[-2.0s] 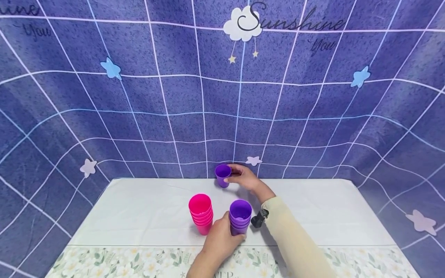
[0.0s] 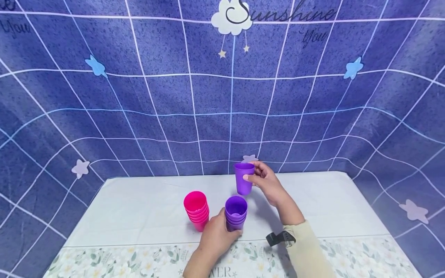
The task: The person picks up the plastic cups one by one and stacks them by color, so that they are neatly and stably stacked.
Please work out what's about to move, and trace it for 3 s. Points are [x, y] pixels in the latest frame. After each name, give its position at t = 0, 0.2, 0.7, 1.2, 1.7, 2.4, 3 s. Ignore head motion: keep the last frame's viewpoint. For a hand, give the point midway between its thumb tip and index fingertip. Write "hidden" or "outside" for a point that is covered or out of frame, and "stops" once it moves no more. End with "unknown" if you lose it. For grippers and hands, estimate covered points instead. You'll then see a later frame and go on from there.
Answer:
purple plastic cup: [244, 178] [245, 178] [244, 177] [240, 187] [237, 199] [235, 206] [236, 205]
right hand: [241, 172] [242, 170] [241, 170] [237, 184] [233, 198] [232, 204] [230, 205]

